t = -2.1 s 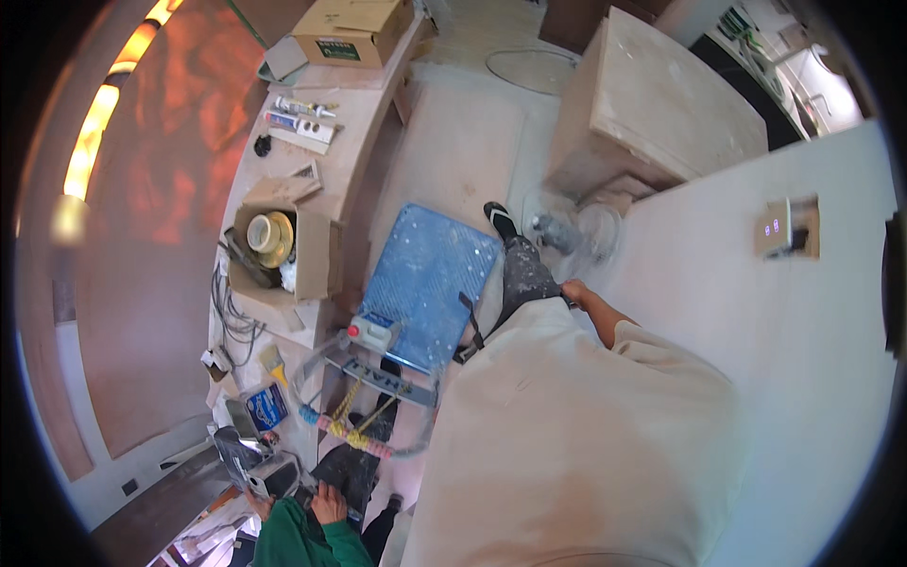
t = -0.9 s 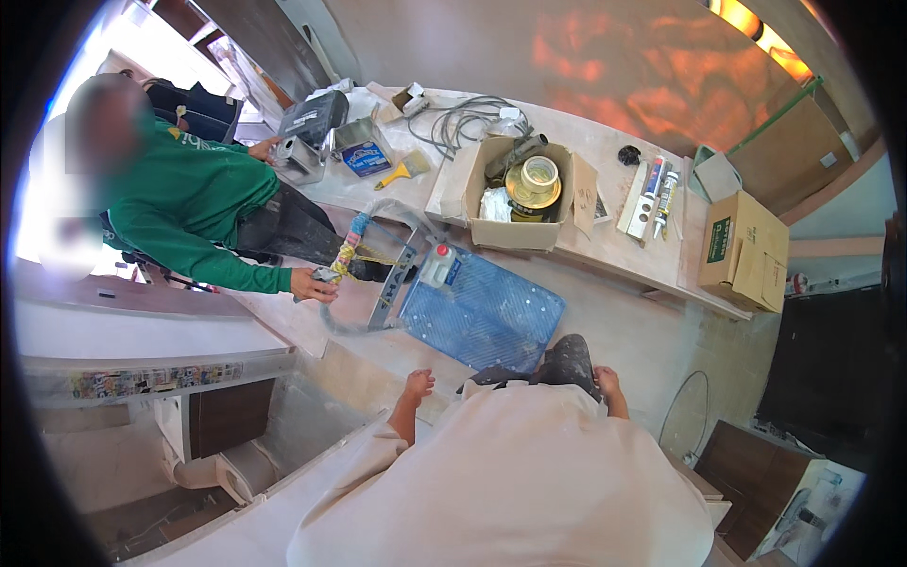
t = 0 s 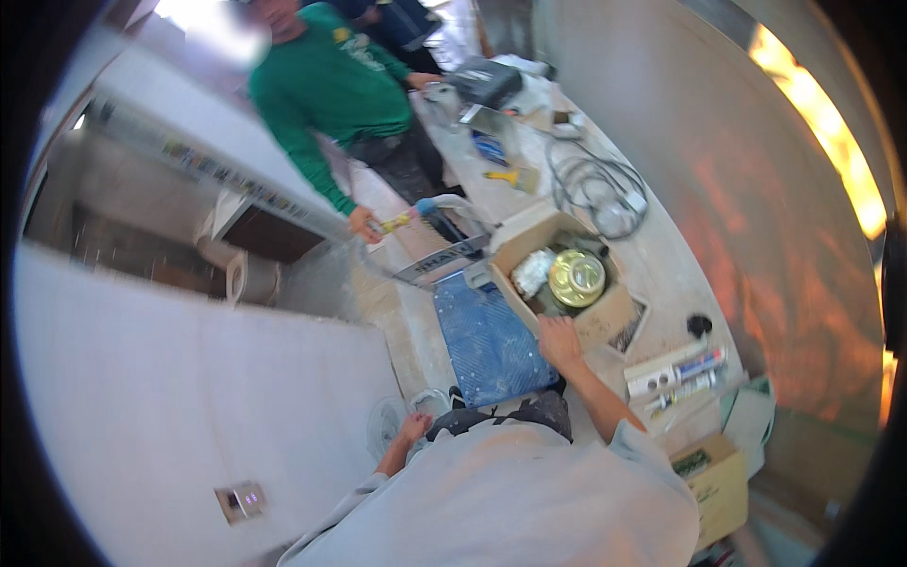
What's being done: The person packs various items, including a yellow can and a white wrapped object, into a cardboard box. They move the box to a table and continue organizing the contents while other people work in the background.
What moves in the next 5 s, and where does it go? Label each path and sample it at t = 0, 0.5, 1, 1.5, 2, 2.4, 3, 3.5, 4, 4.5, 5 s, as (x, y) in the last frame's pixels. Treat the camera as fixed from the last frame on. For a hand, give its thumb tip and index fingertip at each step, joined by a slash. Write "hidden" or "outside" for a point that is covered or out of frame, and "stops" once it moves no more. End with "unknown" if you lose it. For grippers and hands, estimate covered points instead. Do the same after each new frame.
roll of masking tape: (588, 272) (588, 272) (588, 272) (590, 269) (574, 272) (643, 345) (640, 342) (643, 257) stops
left hand: (430, 415)/(431, 419) (479, 465)/(477, 463) (426, 440)/(432, 442) (445, 444)/(448, 446) (422, 429)/(425, 431) (425, 411)/(427, 413) (432, 417)/(431, 417) (447, 441)/(446, 446) (447, 433)/(444, 437) (457, 432)/(455, 433) (448, 421)/(450, 424)
right hand: (539, 338)/(545, 320) (546, 324)/(546, 313) (548, 312)/(556, 298) (572, 291)/(582, 262) (571, 286)/(580, 254) (652, 345)/(659, 330) (636, 348)/(641, 332) (631, 279)/(627, 272) (604, 313)/(599, 306) (627, 335)/(631, 327) (653, 248)/(652, 246)

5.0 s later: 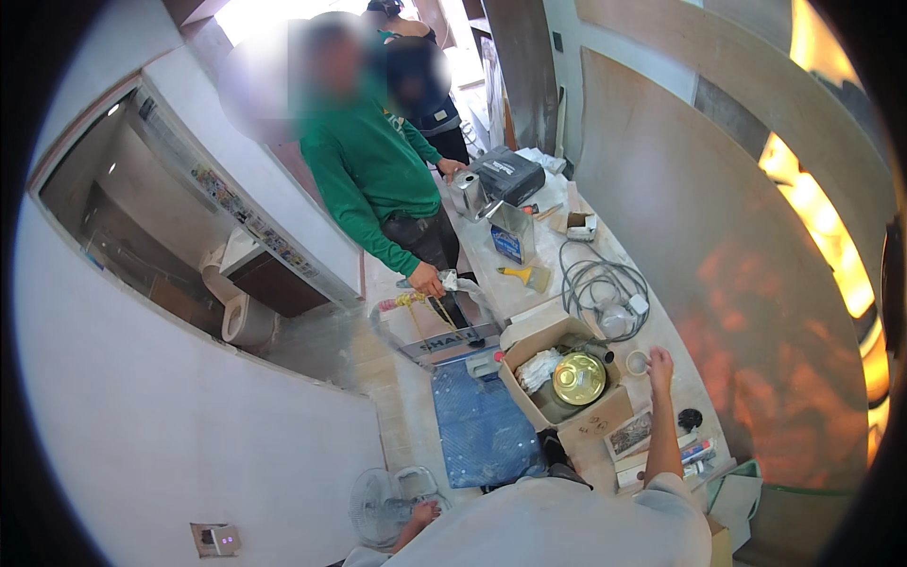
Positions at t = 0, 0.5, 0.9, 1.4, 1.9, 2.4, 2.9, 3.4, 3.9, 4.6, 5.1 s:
yellow can with gold lid: (578, 380) (578, 380) (578, 380) (578, 380) (578, 380) (580, 376) (580, 375) (580, 377) (579, 379) (583, 399) (616, 410)
open cardboard box: (560, 376) (560, 376) (560, 376) (560, 376) (560, 376) (560, 376) (560, 376) (560, 376) (560, 376) (564, 389) (586, 413)
dark glass bottle: (590, 349) (590, 349) (582, 346) (591, 366) (550, 403) (532, 409) stops
right hand: (652, 350)/(652, 349) (582, 358)/(587, 343) (596, 350)/(598, 337) (594, 350)/(608, 322) (543, 401)/(545, 380) (558, 382)/(575, 367) (576, 369)/(590, 365) (582, 371)/(589, 361) (577, 366)/(588, 361) (586, 386)/(597, 374) (631, 410)/(642, 392)

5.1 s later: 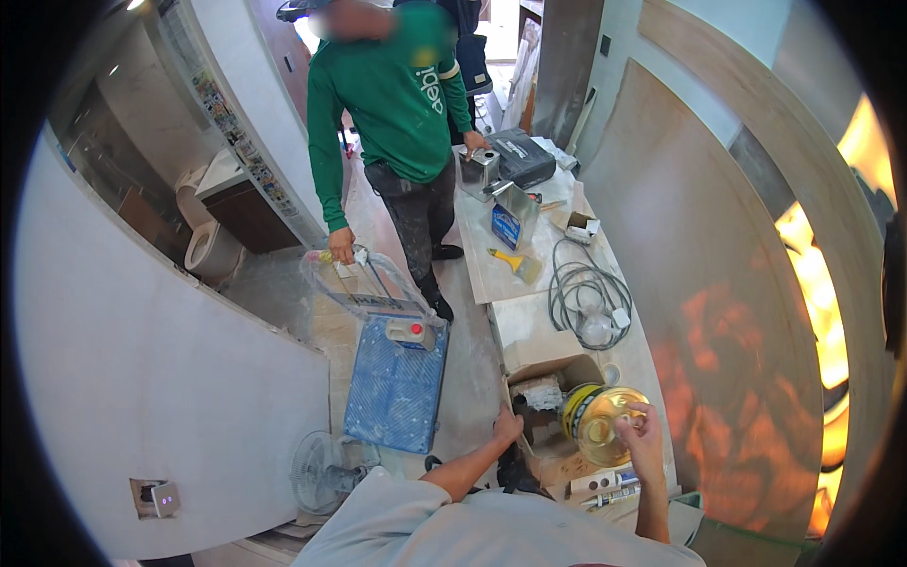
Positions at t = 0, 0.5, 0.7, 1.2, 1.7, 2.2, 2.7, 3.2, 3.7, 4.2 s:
yellow can with gold lid: (605, 421) (600, 513) (580, 517) (556, 420) (544, 357) stops
open cardboard box: (557, 415) (493, 411) (448, 412) (394, 424) (388, 449) (435, 435) (529, 481) (584, 498) (670, 426) (661, 410)
left hand: (517, 416)/(505, 405) (445, 424)/(441, 410) (405, 435)/(402, 419) (357, 465)/(350, 448) (363, 496)/(356, 484) (384, 469)/(382, 450) (465, 478)/(478, 465) (544, 477)/(551, 462) (555, 456)/(546, 436) (429, 461)/(428, 455)
right hand: (620, 424)/(632, 408) (629, 504)/(638, 499) (599, 501)/(607, 500) (560, 408)/(562, 412) (552, 344)/(552, 349) (559, 431)/(555, 430) (613, 526)/(620, 510) (625, 517)/(626, 514) (681, 466)/(677, 466) (663, 444)/(660, 446)

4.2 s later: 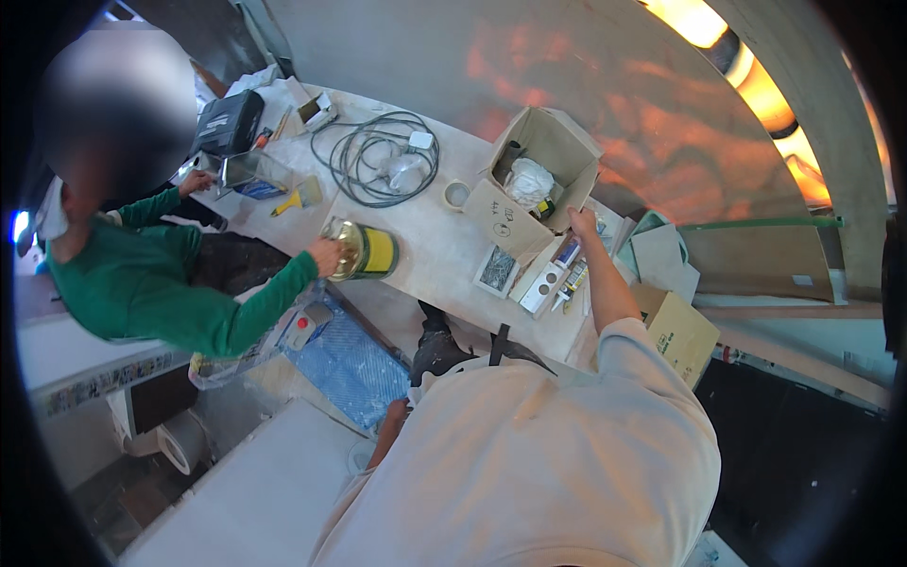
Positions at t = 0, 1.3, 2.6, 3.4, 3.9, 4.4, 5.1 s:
white bundle of rags: (530, 183) (530, 183) (508, 193) (521, 165) (521, 164) (550, 161) (458, 289)
left hand: (410, 401)/(407, 395) (363, 430)/(363, 432) (364, 427)/(363, 433) (378, 417)/(377, 420) (384, 419)/(383, 422) (379, 334)/(381, 332) (437, 286)/(442, 289)
right hand: (569, 207)/(569, 208) (534, 196)/(538, 187) (503, 188)/(523, 171) (538, 168)/(536, 158) (535, 174)/(537, 157) (566, 179)/(576, 158) (471, 288)/(472, 275)

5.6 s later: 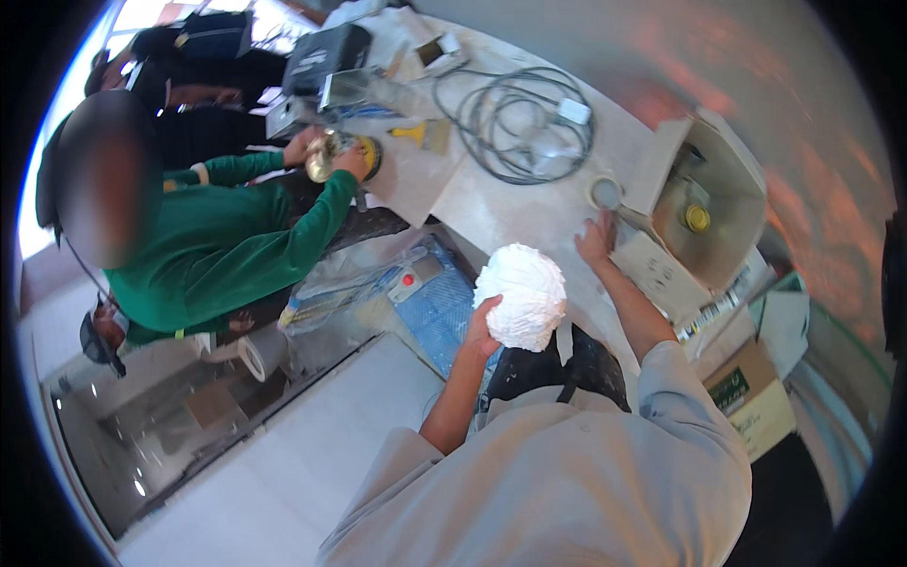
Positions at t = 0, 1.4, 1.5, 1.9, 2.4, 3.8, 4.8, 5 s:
white bundle of rags: (520, 296) (566, 227) (566, 226) (563, 231) (564, 226) (548, 233) stops
blue platform cart: (437, 309) (437, 309) (437, 309) (437, 309) (437, 309) (413, 319) (414, 351) (414, 351)
left hand: (500, 298)/(512, 289) (564, 230)/(556, 221) (564, 232)/(556, 223) (552, 237)/(537, 241) (557, 229)/(568, 245) (347, 274)/(357, 271) (418, 307)/(421, 311) (467, 354)/(475, 360)
right hand: (577, 236)/(585, 224) (630, 339)/(636, 331) (632, 337)/(637, 330) (639, 343)/(643, 338) (647, 348)/(649, 346) (587, 306)/(593, 308) (580, 250)/(586, 249) (564, 242)/(572, 240)

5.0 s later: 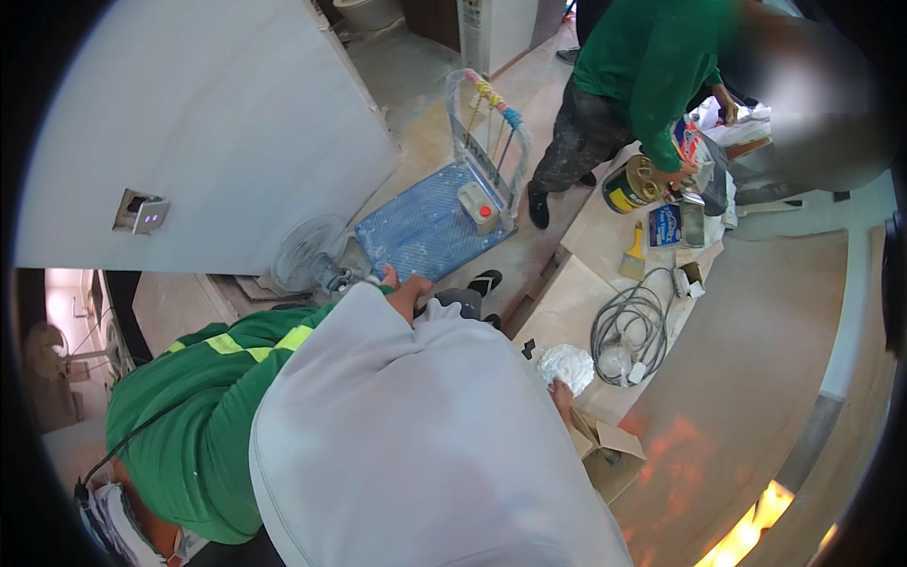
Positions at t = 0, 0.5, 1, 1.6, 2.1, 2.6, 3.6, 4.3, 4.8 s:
blue platform cart: (429, 228) (429, 228) (421, 222) (426, 213) (438, 207) (450, 221) (451, 223) (450, 232) (440, 234)
left hand: (432, 284)/(420, 288) (425, 262)/(424, 264) (387, 316)/(389, 323) (435, 374)/(438, 377) (390, 302)/(389, 304) (418, 360)/(420, 365) (408, 343)/(408, 348) (420, 348)/(418, 352) (420, 377)/(424, 383)
right hand: (556, 376)/(553, 379) (560, 283)/(560, 283) (519, 135)/(534, 116) (512, 135)/(521, 132) (532, 142)/(537, 135) (516, 127)/(519, 115) (477, 117)/(476, 111) stops

